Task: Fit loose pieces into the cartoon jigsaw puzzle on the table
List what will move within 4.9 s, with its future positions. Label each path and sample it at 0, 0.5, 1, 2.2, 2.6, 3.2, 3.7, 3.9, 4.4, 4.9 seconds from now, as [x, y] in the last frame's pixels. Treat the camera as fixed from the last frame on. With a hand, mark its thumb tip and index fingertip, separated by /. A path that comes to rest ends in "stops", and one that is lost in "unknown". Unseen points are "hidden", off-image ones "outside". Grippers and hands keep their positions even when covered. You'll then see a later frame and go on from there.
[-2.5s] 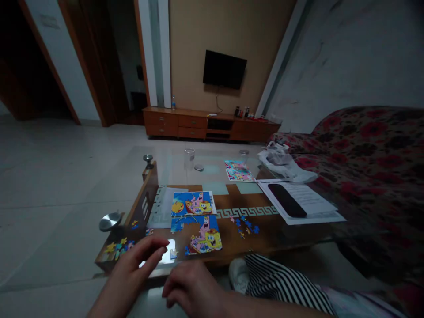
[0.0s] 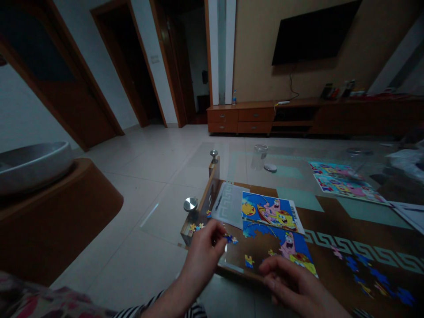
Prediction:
blue jigsaw piece: [225, 249] [202, 216] hidden hidden hidden hidden hidden hidden hidden hidden
pink and purple jigsaw piece: hidden hidden hidden [217, 229] [221, 230] [238, 251] [228, 233] [218, 229] [219, 227] [221, 225]
left hand: [224, 239]/[225, 239] [197, 217]/[200, 215] [204, 232]/[206, 230] [213, 229]/[212, 225] [221, 234]/[219, 227] [242, 254]/[237, 241] [202, 212]/[202, 209] [192, 217]/[194, 212] [182, 226]/[188, 225] [188, 231]/[192, 233]
right hand: [259, 276]/[259, 277] [263, 277]/[263, 280] [283, 254]/[280, 254] [267, 258]/[267, 258] [259, 247]/[252, 249] [247, 248]/[246, 255] [237, 233]/[234, 237] [226, 229]/[225, 234] [225, 218]/[221, 223] [255, 225]/[250, 232]

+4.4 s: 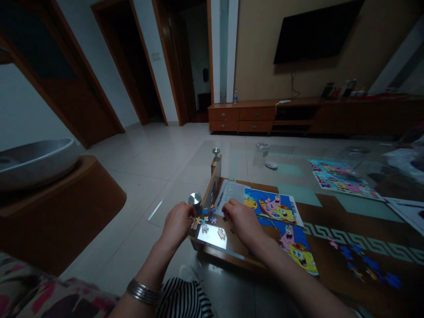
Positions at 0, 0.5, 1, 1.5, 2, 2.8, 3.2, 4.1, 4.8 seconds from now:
blue and green jigsaw piece: hidden hidden hidden hidden [206, 211] [244, 231] [256, 239] [253, 235] [253, 237]
left hand: [189, 219]/[194, 219] [194, 224]/[199, 225] [197, 217]/[201, 219] [202, 213]/[203, 210] [202, 213]/[204, 210] [245, 232]/[240, 230] [250, 246]/[250, 238] [250, 241]/[249, 242] [253, 241]/[255, 248]
right hand: [230, 212]/[225, 217] [257, 218]/[253, 224] [246, 228]/[244, 230] [236, 227]/[234, 231] [248, 219]/[245, 222] [249, 230]/[248, 232] [262, 237]/[262, 239] [257, 235]/[258, 243] [255, 233]/[253, 235]

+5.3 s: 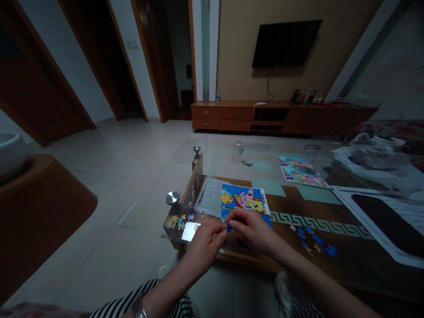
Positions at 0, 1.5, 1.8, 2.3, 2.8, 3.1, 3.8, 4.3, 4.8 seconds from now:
blue and green jigsaw piece: [228, 227] [227, 219] [225, 219] [223, 220] hidden hidden hidden hidden hidden
orange and yellow jigsaw piece: hidden hidden hidden [212, 220] [221, 230] [220, 229] [227, 232] [229, 232] [228, 224]
left hand: [228, 231]/[227, 242] [190, 206]/[190, 203] [194, 206]/[195, 205] [211, 218]/[211, 215] [222, 234]/[221, 228] [222, 233]/[221, 224] [226, 243]/[227, 227] [223, 245]/[226, 240] [224, 229]/[222, 233]
right hand: [230, 223]/[227, 227] [232, 221]/[229, 222] [233, 221]/[229, 223] [230, 224]/[225, 226] [226, 228]/[223, 229] [223, 230]/[220, 230] [231, 233]/[231, 238] [233, 234]/[233, 238] [232, 223]/[232, 227]

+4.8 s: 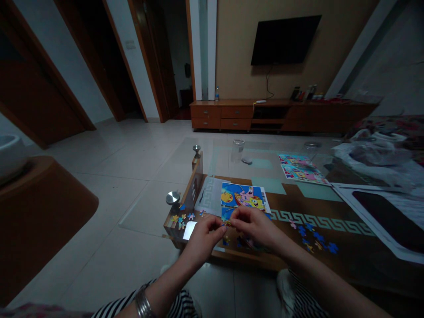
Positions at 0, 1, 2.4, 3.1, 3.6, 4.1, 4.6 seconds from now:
left hand: [225, 228]/[222, 232] [223, 224]/[220, 233] [223, 224]/[222, 233] [190, 210]/[193, 210] [182, 207]/[185, 206] [188, 211]/[192, 210] [218, 243]/[222, 238]
right hand: [232, 222]/[232, 225] [233, 223]/[233, 230] [233, 227]/[232, 229] [225, 224]/[226, 230] [208, 214]/[206, 213] [204, 216]/[202, 212] [238, 236]/[234, 239]

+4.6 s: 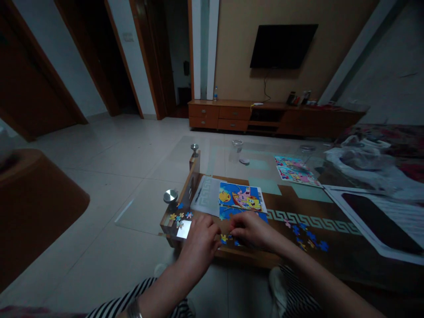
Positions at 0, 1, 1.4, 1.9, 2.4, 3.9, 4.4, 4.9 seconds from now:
yellow and blue jigsaw piece: [224, 238] [225, 240] [226, 239] [227, 240] [227, 239] [227, 228] [230, 226] [239, 227]
left hand: [216, 241]/[220, 236] [218, 244]/[223, 240] [218, 241]/[222, 240] [217, 242]/[222, 240] [218, 241]/[222, 240] [225, 225]/[223, 234] [229, 222]/[228, 228] [232, 231]/[235, 227]
right hand: [235, 235]/[232, 237] [234, 223]/[227, 228] [235, 231]/[233, 237] [235, 236]/[231, 241] [236, 233]/[232, 238] [230, 227]/[229, 230] [232, 227]/[232, 229] [245, 228]/[246, 232]

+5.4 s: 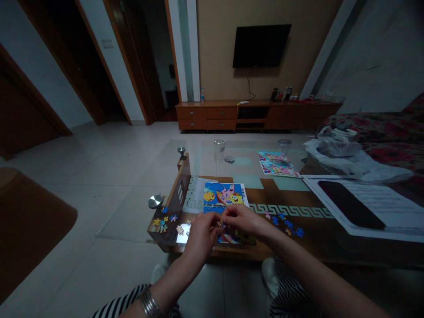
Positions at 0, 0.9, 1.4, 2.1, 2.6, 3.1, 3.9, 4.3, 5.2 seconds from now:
pink and purple jigsaw piece: hidden [215, 216] [215, 217] [220, 230] [222, 231] [220, 230] hidden hidden hidden
left hand: [216, 230]/[222, 226] [216, 216]/[213, 214] [214, 217]/[212, 216] [213, 232]/[218, 227] [217, 231]/[220, 229] [215, 231]/[219, 228] [218, 229]/[220, 228] [217, 228]/[220, 227] [215, 256]/[227, 249]
right hand: [226, 221]/[225, 224] [219, 216]/[218, 217] [221, 218]/[220, 220] [225, 228]/[225, 226] [227, 230]/[227, 229] [226, 228]/[226, 229] [227, 226]/[225, 229] [227, 226]/[225, 229] [234, 222]/[232, 227]

